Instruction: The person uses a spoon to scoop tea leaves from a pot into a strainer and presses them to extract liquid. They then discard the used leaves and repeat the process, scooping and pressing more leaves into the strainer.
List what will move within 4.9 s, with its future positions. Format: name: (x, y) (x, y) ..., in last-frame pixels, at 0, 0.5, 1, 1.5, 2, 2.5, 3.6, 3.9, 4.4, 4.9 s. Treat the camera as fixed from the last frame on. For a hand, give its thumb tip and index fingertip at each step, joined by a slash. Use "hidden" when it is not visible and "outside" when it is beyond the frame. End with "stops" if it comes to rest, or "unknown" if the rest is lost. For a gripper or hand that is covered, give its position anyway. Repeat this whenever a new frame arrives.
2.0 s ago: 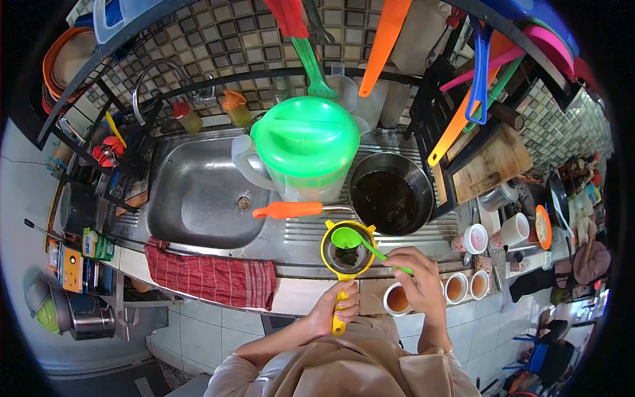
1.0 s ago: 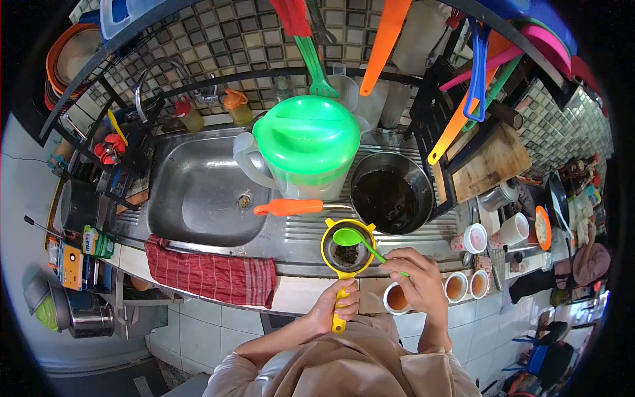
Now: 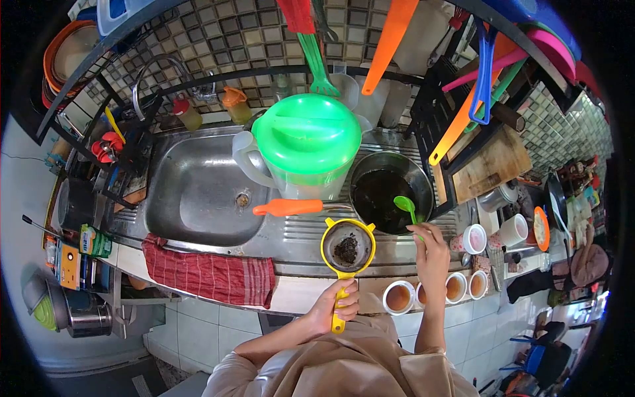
green plastic ladle: (411, 211) (404, 221) (392, 226) (405, 216) (402, 222) (387, 222) (396, 218) stops
right hand: (420, 238)/(415, 229) (406, 239)/(408, 230) (405, 237)/(407, 231) (415, 233)/(418, 223) (408, 236)/(410, 227) (405, 236)/(405, 230) (416, 233)/(418, 226) (416, 232)/(418, 226) (412, 234)/(414, 228) (418, 232)/(420, 227)

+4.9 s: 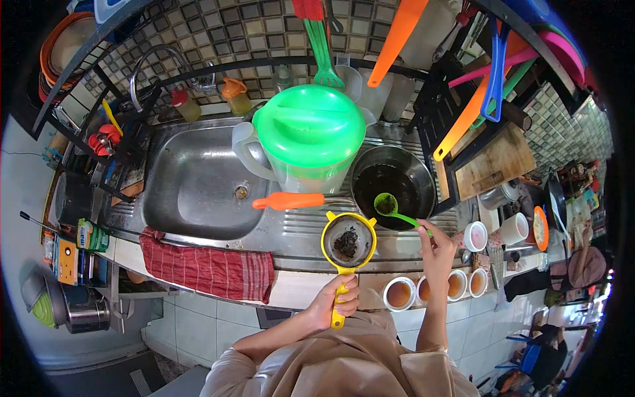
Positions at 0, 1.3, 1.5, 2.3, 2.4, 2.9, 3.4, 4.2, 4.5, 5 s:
green plastic ladle: (399, 214) (399, 217) (399, 217) (399, 217) (403, 215) (401, 223) (392, 222) (412, 227) (417, 225) (419, 219)
right hand: (421, 228)/(423, 223) (423, 228)/(423, 224) (420, 229)/(421, 225) (422, 229)/(422, 225) (424, 229)/(425, 224) (425, 230)/(424, 226) (410, 237)/(412, 229) (427, 243)/(430, 240) (428, 241)/(428, 234) (431, 244)/(429, 234)

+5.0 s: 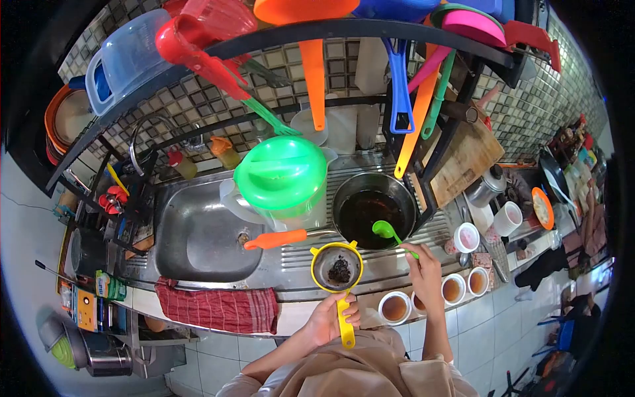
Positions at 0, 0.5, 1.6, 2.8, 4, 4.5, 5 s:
green plastic ladle: (394, 235) (392, 215) (377, 208) (367, 205) (366, 212) (377, 211) (371, 220)
right hand: (410, 255)/(406, 246) (404, 235)/(400, 225) (397, 216)/(392, 212) (389, 216)/(382, 213) (389, 215)/(381, 212) (387, 223)/(383, 216) (381, 221)/(376, 219)

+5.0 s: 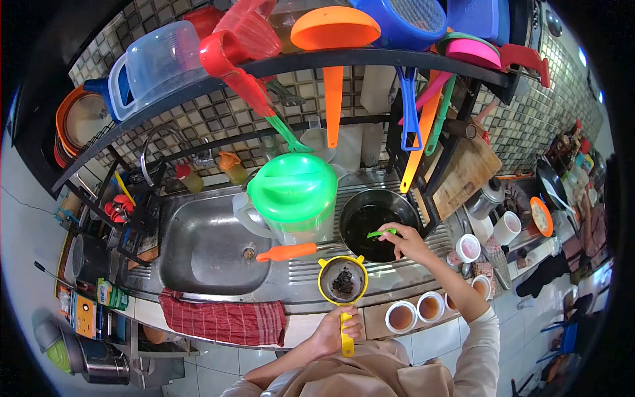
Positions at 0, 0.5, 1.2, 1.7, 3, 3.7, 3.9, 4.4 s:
right hand: (387, 234)/(382, 233) (397, 224)/(389, 223) (390, 235)/(385, 233) (395, 223)/(387, 225) (399, 220)/(391, 224) (393, 230)/(387, 228) (393, 229)/(388, 231) (397, 225)/(393, 224)

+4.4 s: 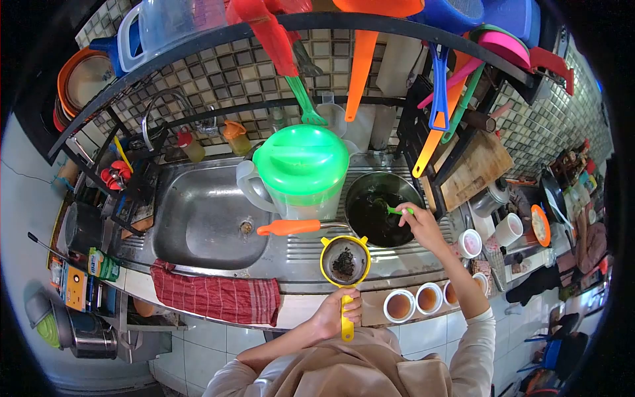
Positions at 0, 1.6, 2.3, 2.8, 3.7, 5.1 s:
green plastic ladle: (392, 210) (378, 223) (389, 224) (386, 219) (380, 219) (411, 217)
right hand: (405, 210)/(400, 209) (410, 201)/(399, 208) (408, 204)/(403, 211) (400, 211)/(396, 212) (412, 203)/(402, 207) (427, 229)/(421, 224)

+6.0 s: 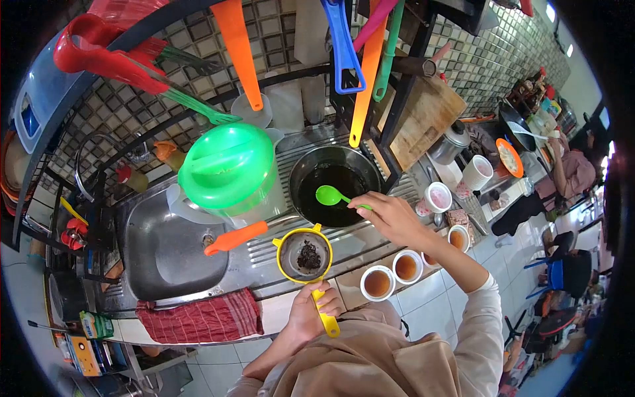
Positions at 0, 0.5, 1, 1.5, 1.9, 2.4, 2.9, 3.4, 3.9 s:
green plastic ladle: (343, 198) (346, 196) (342, 190) (347, 183) (331, 227) (341, 202) (341, 215) (346, 209) (348, 190)
right hand: (362, 212)/(357, 206) (364, 210)/(358, 204) (366, 201)/(359, 195) (395, 178)/(381, 178) (395, 216)/(379, 219) (364, 216)/(361, 210) (371, 212)/(366, 209) (380, 205)/(374, 203) (377, 206)/(372, 200)

